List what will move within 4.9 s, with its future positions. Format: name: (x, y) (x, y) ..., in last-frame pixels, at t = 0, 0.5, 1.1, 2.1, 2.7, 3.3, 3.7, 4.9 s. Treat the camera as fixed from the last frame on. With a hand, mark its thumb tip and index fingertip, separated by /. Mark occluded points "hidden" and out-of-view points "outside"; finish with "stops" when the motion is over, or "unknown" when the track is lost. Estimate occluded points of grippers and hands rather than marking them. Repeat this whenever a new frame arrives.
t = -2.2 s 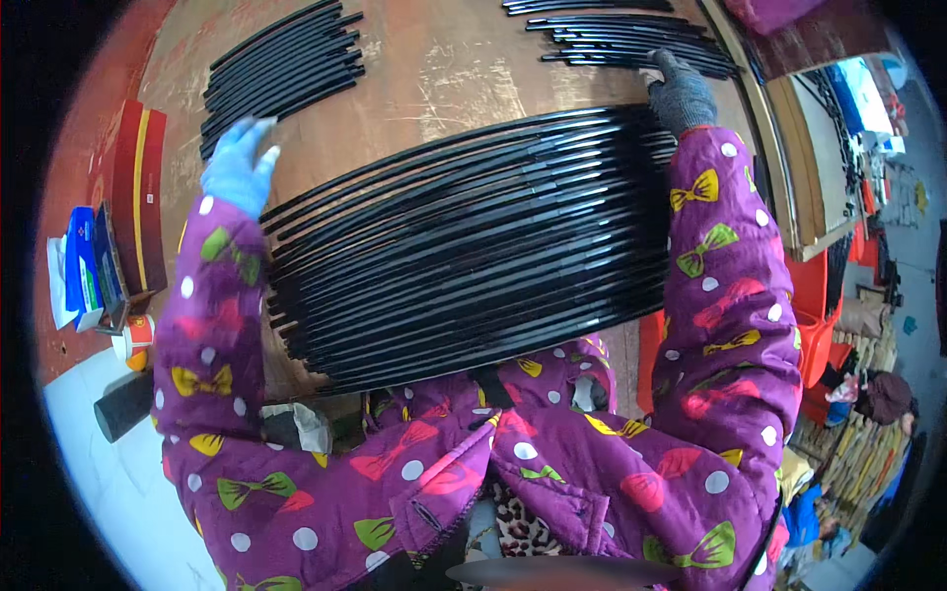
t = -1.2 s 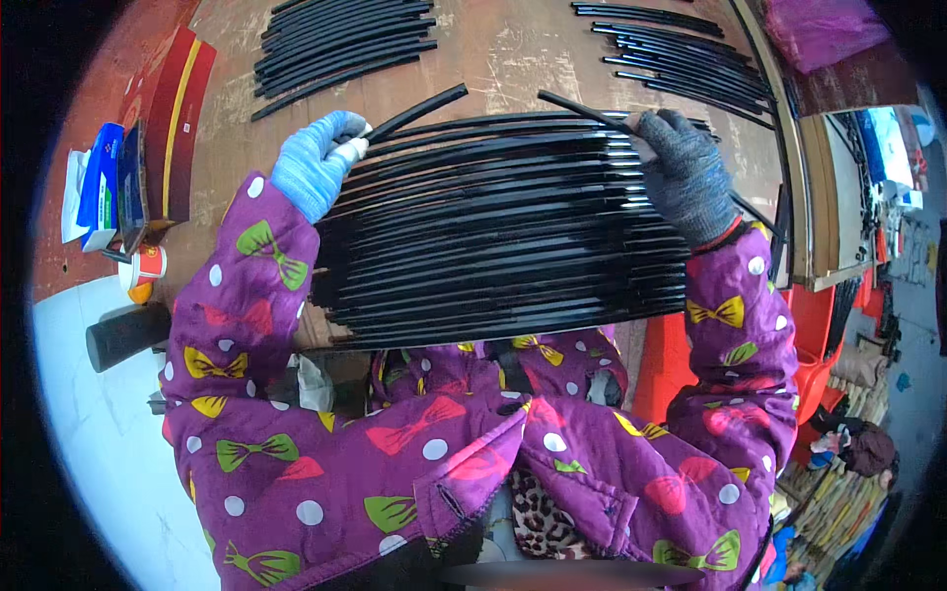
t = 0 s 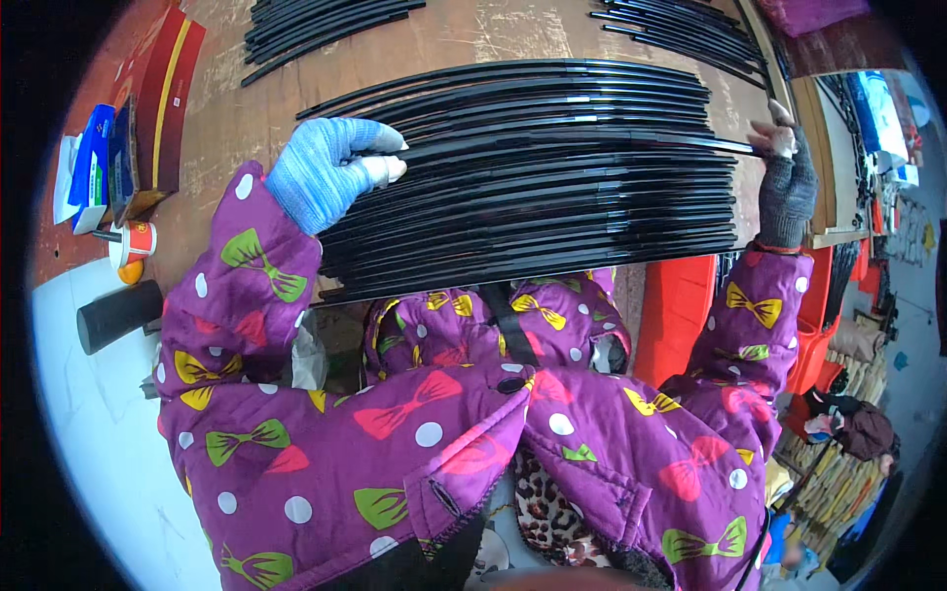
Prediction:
short black tube: (456, 146) (502, 173) (521, 176) (524, 183) (500, 184) (471, 166) (434, 162) hidden
long glossy black rod: (644, 139) (632, 182) (664, 193) (669, 193) (644, 177) (650, 172) (670, 163) hidden
left hand: (392, 171)/(397, 146) (441, 183)/(443, 160) (369, 190)/(375, 178) (348, 186)/(354, 170) (328, 191)/(338, 187) (339, 191)/(350, 187) (300, 194)/(311, 186) (303, 60)/(305, 40)
right hand: (783, 129)/(776, 105) (595, 168)/(583, 165) (684, 186)/(670, 188) (691, 190)/(680, 193) (678, 180)/(669, 186) (703, 176)/(695, 176) (759, 178)/(754, 172) (698, 70)/(695, 49)

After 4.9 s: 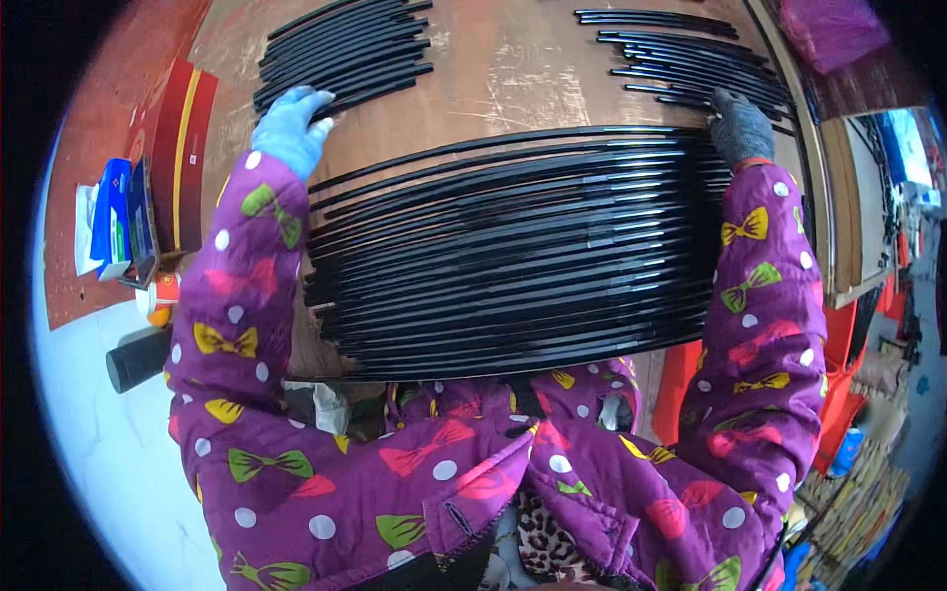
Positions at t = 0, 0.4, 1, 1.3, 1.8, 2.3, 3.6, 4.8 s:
short black tube: (340, 103) (353, 116) (424, 155) (434, 165) (482, 205) (462, 199) (538, 239) (497, 233)
long glossy black rod: (707, 99) (725, 117) (654, 184) (659, 199) (708, 215) (687, 204) (655, 211) (653, 215)
left hand: (322, 117)/(322, 96) (340, 129)/(339, 111) (387, 177)/(391, 159) (388, 191)/(393, 171) (427, 213)/(437, 201) (370, 224)/(384, 213) (412, 238)/(426, 223) (338, 236)/(346, 225)
right hand: (720, 115)/(717, 91) (723, 117)/(707, 92) (647, 191)/(627, 157) (643, 200)/(627, 173) (613, 232)/(607, 208) (756, 218)/(765, 207) (669, 236)/(646, 250) (708, 228)/(696, 229)

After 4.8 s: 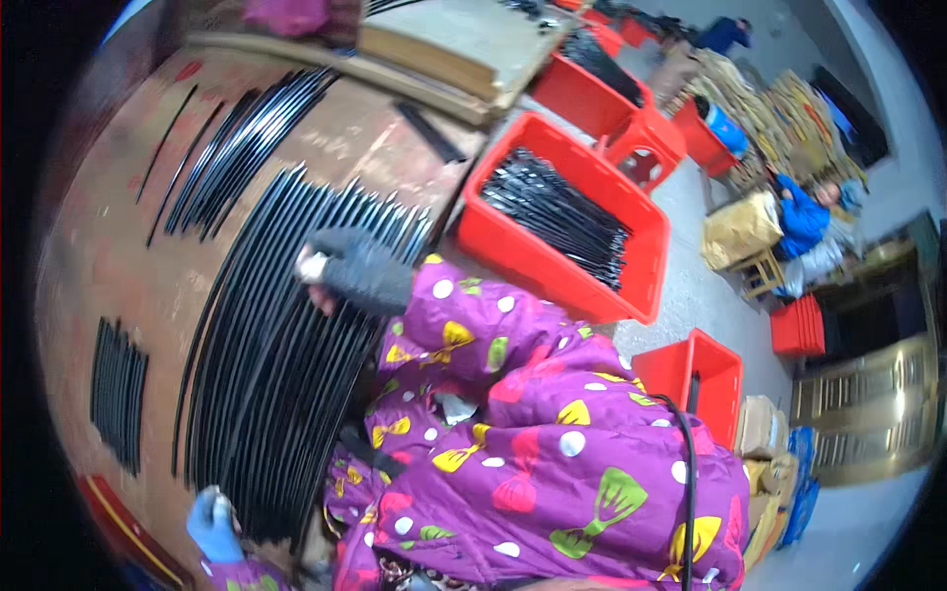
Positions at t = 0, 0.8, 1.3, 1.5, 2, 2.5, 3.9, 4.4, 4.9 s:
short black tube: (243, 421) (241, 434) (245, 420) (253, 413) (243, 446) (236, 458) hidden hidden hidden
long glossy black rod: (308, 281) (298, 309) (302, 286) (308, 281) (307, 296) (306, 275) hidden hidden hidden
short black tube: hidden hidden hidden hidden hidden (139, 417) (171, 431) (192, 427) (204, 437)
long glossy black rod: hidden hidden hidden hidden hidden hidden (262, 176) (262, 281) (238, 308)
left hand: (220, 498)/(217, 488) (232, 488)/(220, 476) (221, 492)/(217, 482) (228, 486)/(226, 477) (229, 519)/(225, 510) (226, 518)/(220, 510) (179, 453)/(169, 446) (195, 463)/(191, 450) (209, 473)/(202, 459)
right hand: (306, 266)/(308, 272) (306, 284)/(306, 289) (299, 293)/(300, 299) (308, 286)/(309, 295) (351, 239)/(339, 235) (390, 155)/(385, 161) (265, 175)/(239, 181) (268, 289)/(236, 294) (239, 250)/(219, 231)

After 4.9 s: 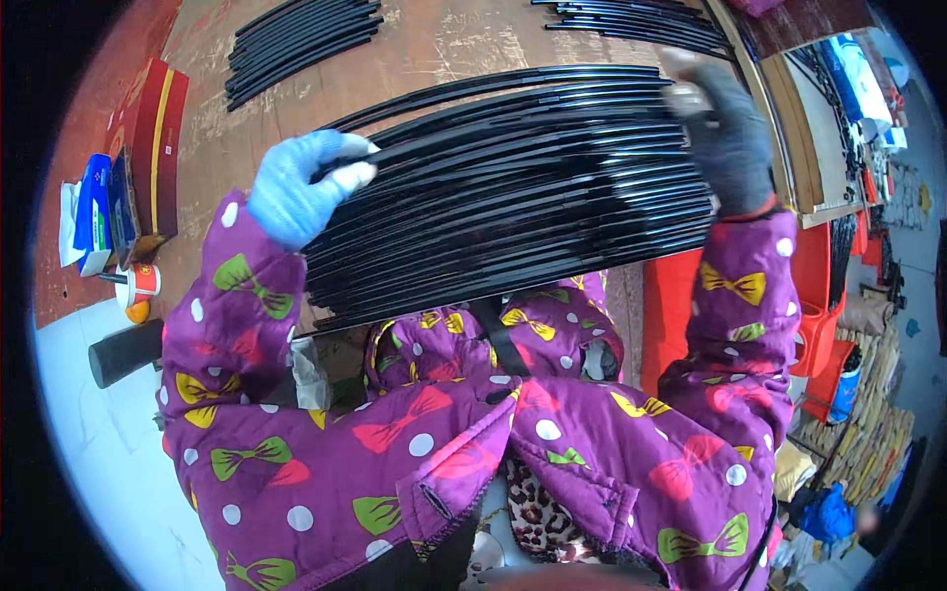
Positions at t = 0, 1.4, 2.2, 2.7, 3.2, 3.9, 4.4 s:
short black tube: (429, 140) (428, 189) (419, 186) (403, 186) hidden hidden hidden
long glossy black rod: (607, 115) (608, 164) (601, 153) (633, 144) hidden hidden hidden
short black tube: hidden hidden hidden hidden (313, 58) (315, 93) (353, 114)
long glossy black rod: hidden hidden hidden hidden hidden (682, 71) (601, 93)
left hand: (362, 170)/(369, 154) (342, 219)/(344, 205) (329, 215)/(334, 208) (289, 220)/(295, 221) (291, 216)/(290, 208) (309, 104)/(309, 87) (331, 130)/(340, 118)
right hand: (674, 96)/(678, 68) (674, 151)/(664, 154) (674, 139)/(662, 139) (738, 137)/(734, 135) (725, 134)/(729, 135) (678, 73)/(661, 54) (587, 98)/(561, 72)

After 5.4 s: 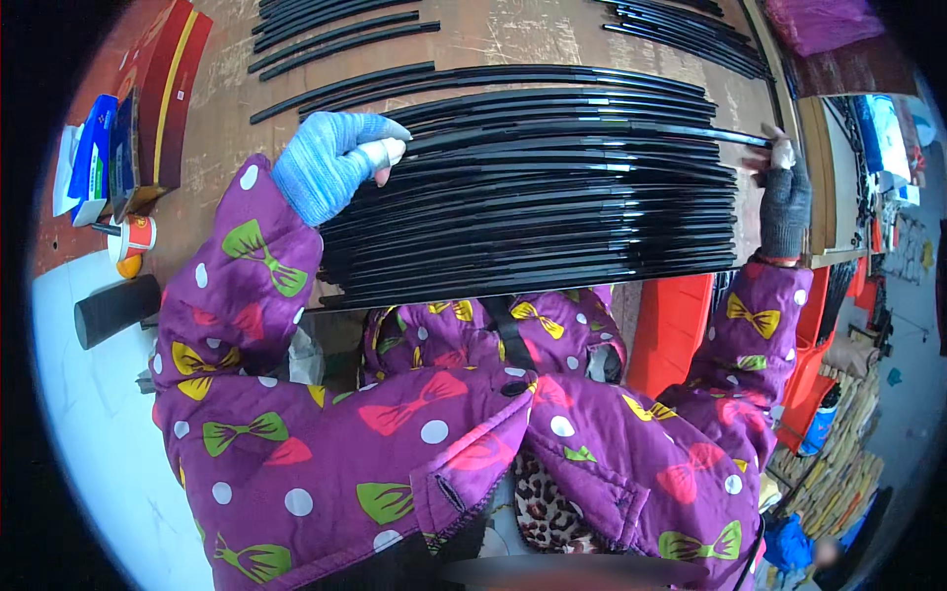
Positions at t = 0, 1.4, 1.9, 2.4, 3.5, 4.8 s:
short black tube: (462, 137) (409, 168) (403, 166) (405, 168) hidden hidden
long glossy black rod: (658, 129) (591, 159) (584, 159) (619, 166) hidden hidden
short black tube: (339, 86) (339, 86) (339, 86) (339, 86) (356, 109) (419, 120)
long glossy black rod: hidden hidden hidden hidden (700, 73) (655, 145)
left hand: (393, 146)/(402, 140) (357, 180)/(360, 177) (349, 184)/(350, 163) (323, 185)/(329, 185) (353, 101)/(350, 88) (387, 137)/(394, 112)
right hand: (779, 143)/(767, 128) (713, 167)/(697, 158) (713, 166)/(698, 157) (749, 182)/(737, 170) (695, 77)/(697, 58) (644, 151)/(637, 125)

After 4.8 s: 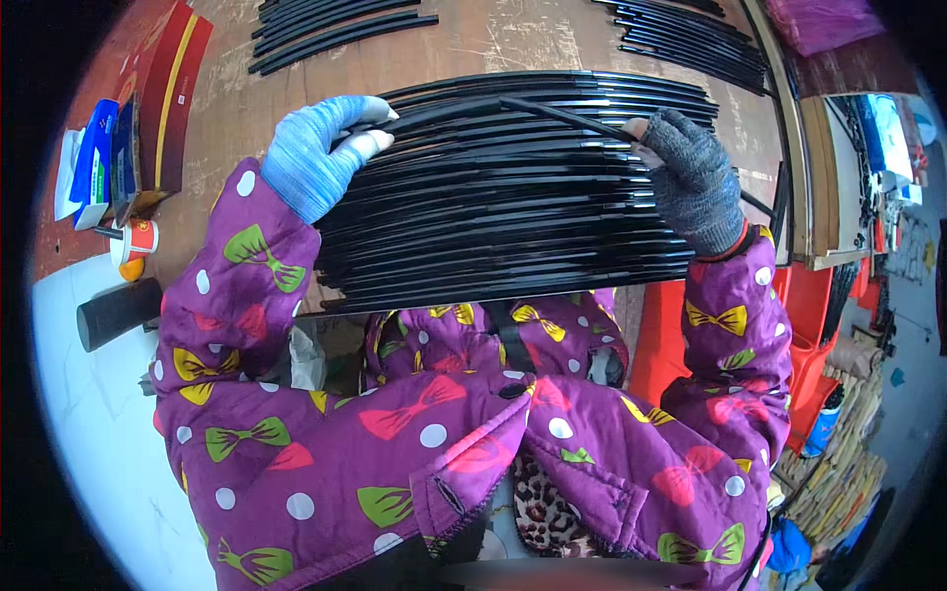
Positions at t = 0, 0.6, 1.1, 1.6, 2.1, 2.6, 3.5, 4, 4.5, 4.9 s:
short black tube: (414, 120) (424, 127) (442, 134) (438, 141) (462, 165) (322, 185) (399, 164) (434, 175) (446, 186) (433, 180)
long glossy black rod: (651, 145) (679, 162) (652, 168) (619, 146) (623, 176) (531, 188) (579, 167) (631, 168) (632, 172) (629, 161)
left hand: (381, 139)/(388, 114) (386, 143)/(390, 119) (400, 149)/(406, 123) (396, 153)/(402, 136) (408, 170)/(410, 153) (469, 190)/(468, 170) (357, 168)/(360, 156) (337, 188)/(343, 181) (334, 196)/(337, 188) (315, 192)/(318, 187)
right hand: (640, 151)/(633, 124) (672, 163)/(670, 143) (647, 170)/(641, 150) (730, 133)/(733, 111) (711, 178)/(698, 177) (565, 193)/(552, 180) (709, 184)/(693, 174) (721, 174)/(716, 167) (719, 174)/(712, 168) (734, 171)/(724, 158)

